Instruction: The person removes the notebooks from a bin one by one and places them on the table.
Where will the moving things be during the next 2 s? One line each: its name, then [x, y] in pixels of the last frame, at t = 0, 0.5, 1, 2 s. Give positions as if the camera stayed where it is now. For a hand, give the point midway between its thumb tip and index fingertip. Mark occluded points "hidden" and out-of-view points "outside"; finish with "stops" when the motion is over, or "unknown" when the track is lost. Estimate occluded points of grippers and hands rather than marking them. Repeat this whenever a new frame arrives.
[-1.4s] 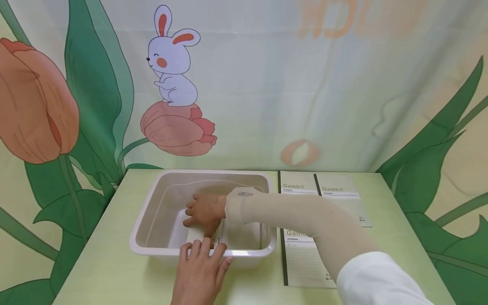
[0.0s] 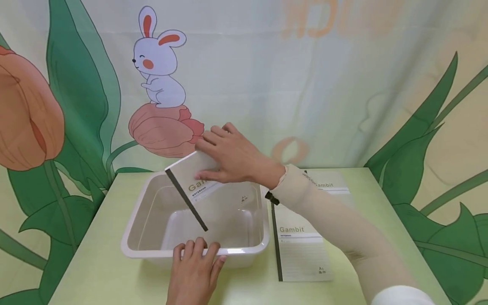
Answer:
pale green Gambit notebook with black spine: [213, 184] [261, 154] [340, 183] [353, 243]
right hand: [198, 163] [254, 130] [326, 155] [321, 204]

